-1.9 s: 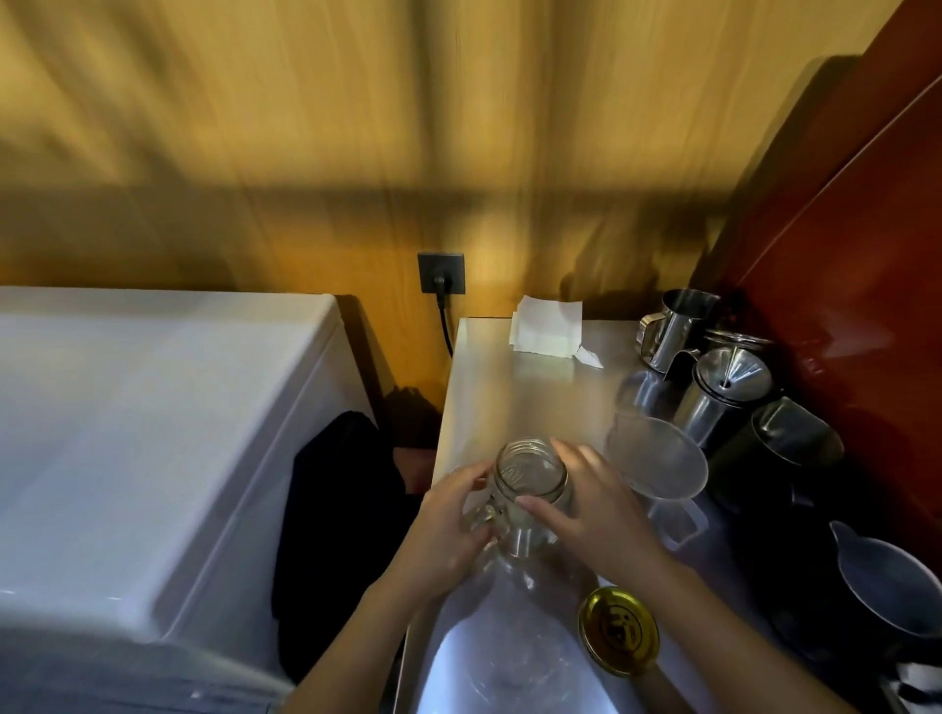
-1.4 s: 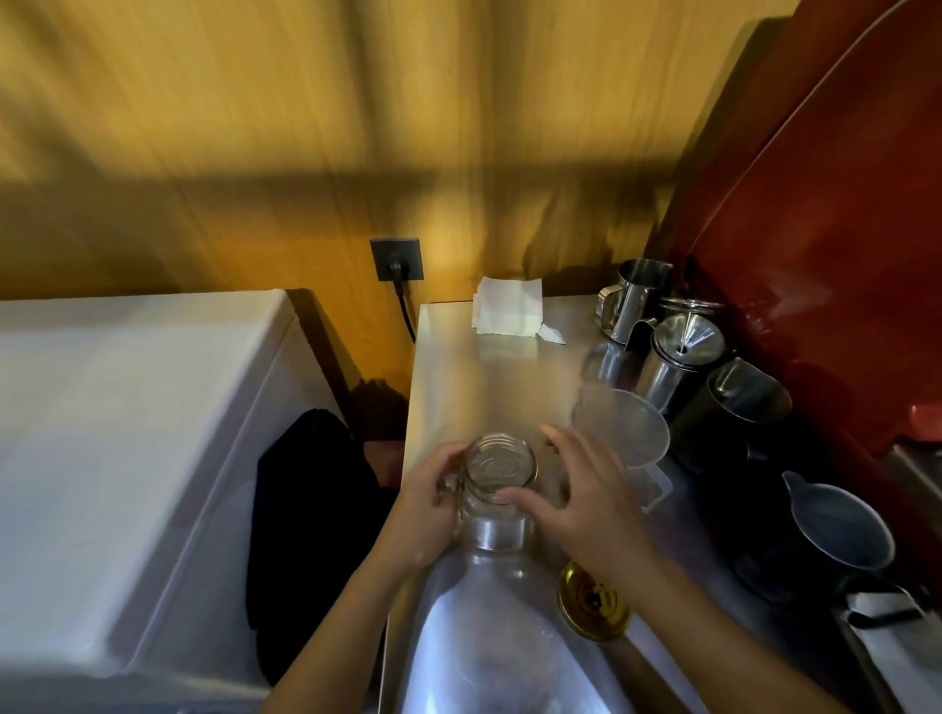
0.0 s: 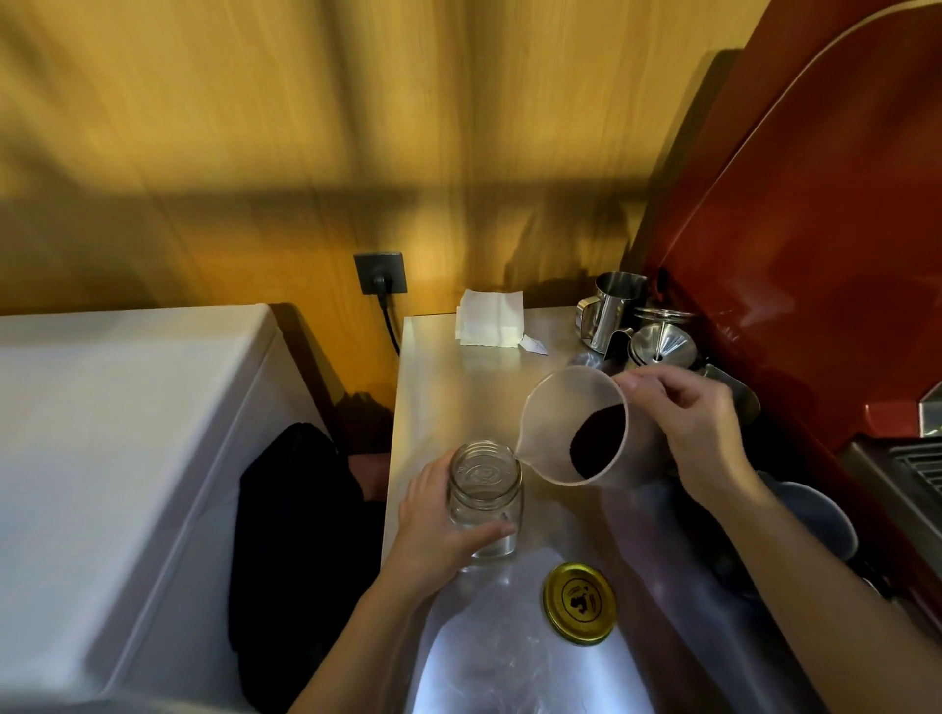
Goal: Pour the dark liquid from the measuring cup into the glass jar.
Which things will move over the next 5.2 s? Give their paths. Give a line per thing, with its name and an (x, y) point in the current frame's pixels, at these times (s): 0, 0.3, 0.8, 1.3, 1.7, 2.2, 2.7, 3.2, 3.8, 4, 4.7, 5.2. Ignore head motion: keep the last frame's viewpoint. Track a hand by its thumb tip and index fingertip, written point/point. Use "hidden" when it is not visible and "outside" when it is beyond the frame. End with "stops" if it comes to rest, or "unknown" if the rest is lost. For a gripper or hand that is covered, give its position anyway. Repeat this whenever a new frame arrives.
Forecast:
translucent plastic measuring cup: (592, 430) (563, 415) (531, 415) (505, 426) (498, 427) (485, 416) (473, 414) (473, 413) (460, 416) (461, 417) (462, 423) (515, 416)
left hand: (517, 524)/(474, 447) (521, 521)/(475, 445) (520, 515)/(467, 446) (526, 512)/(471, 450) (526, 514)/(469, 450) (525, 513)/(468, 450) (524, 514)/(469, 454) (523, 511)/(469, 454) (522, 512)/(470, 465) (523, 512)/(469, 471) (524, 513)/(469, 462) (522, 516)/(466, 448)
right hand: (622, 379)/(610, 384) (566, 361)/(564, 358) (500, 375)/(517, 370) (466, 396)/(485, 382) (460, 409)/(485, 394) (457, 423)/(486, 407) (454, 430)/(479, 411) (461, 430)/(482, 411) (455, 444)/(476, 429) (458, 447)/(474, 431) (460, 463)/(479, 447) (536, 394)/(544, 375)

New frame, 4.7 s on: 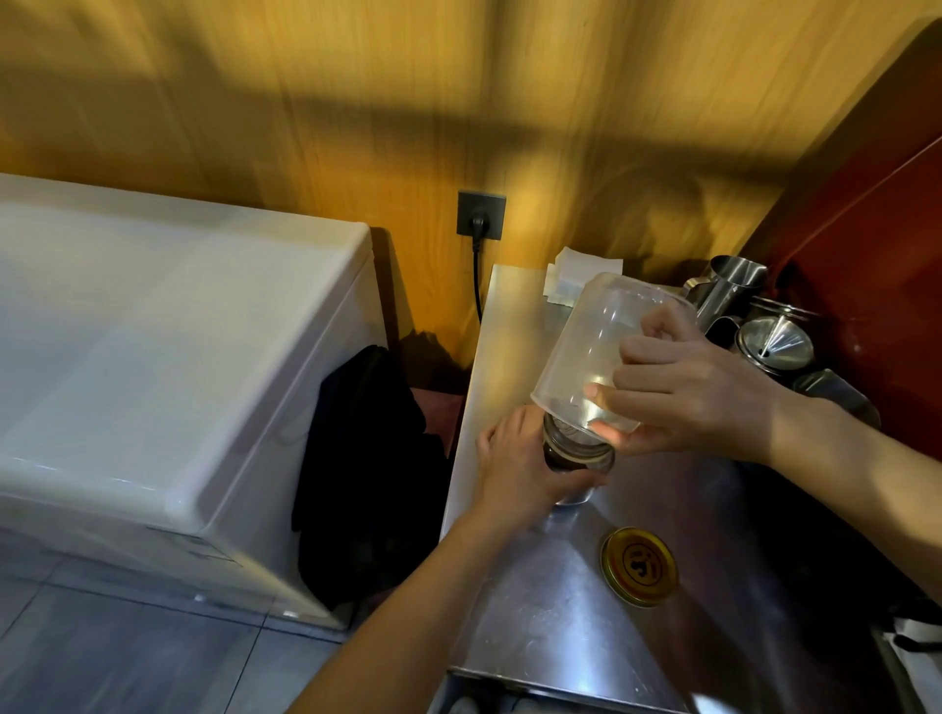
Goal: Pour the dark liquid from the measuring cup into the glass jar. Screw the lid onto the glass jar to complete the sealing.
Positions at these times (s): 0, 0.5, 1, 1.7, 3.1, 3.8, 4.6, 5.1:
translucent plastic measuring cup: (606, 358) (658, 364) (689, 436) stops
gold metal jar lid: (639, 565) (639, 565) (639, 565) (639, 565) (583, 419) (580, 420) (577, 430) (578, 432)
right hand: (582, 400)/(598, 390) (671, 350)/(677, 334) (750, 425)/(738, 450) (723, 491)/(732, 484) (561, 452)/(571, 389) (548, 446)/(585, 399) (565, 462)/(540, 401) (556, 464)/(529, 398)

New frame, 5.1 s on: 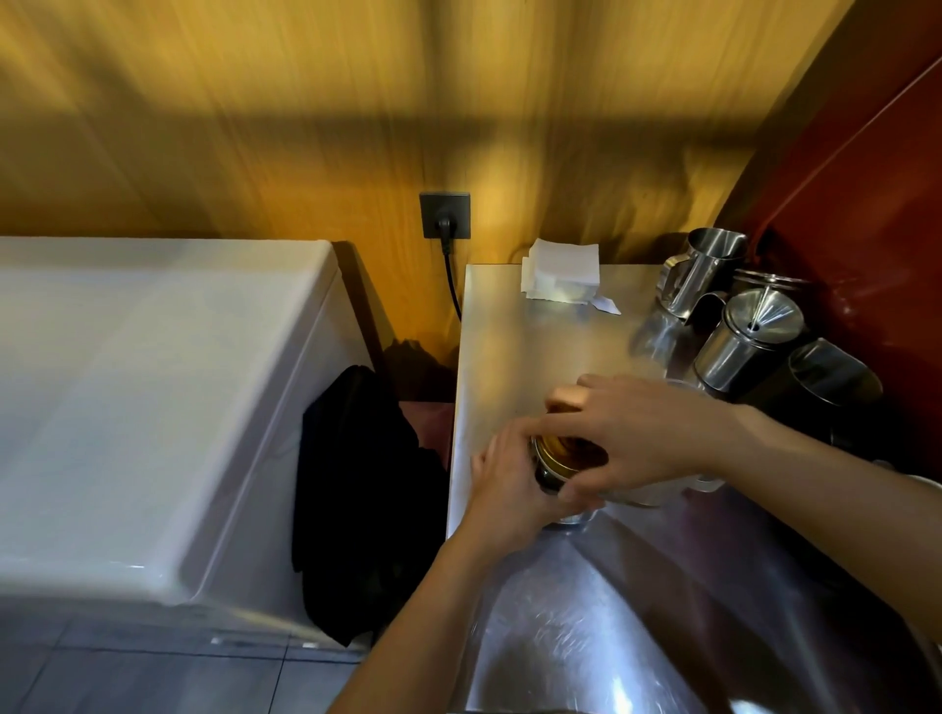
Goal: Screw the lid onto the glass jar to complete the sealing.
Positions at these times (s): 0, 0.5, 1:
right hand: (552, 487)/(516, 416) (541, 478)/(545, 429) (530, 453)/(559, 428)

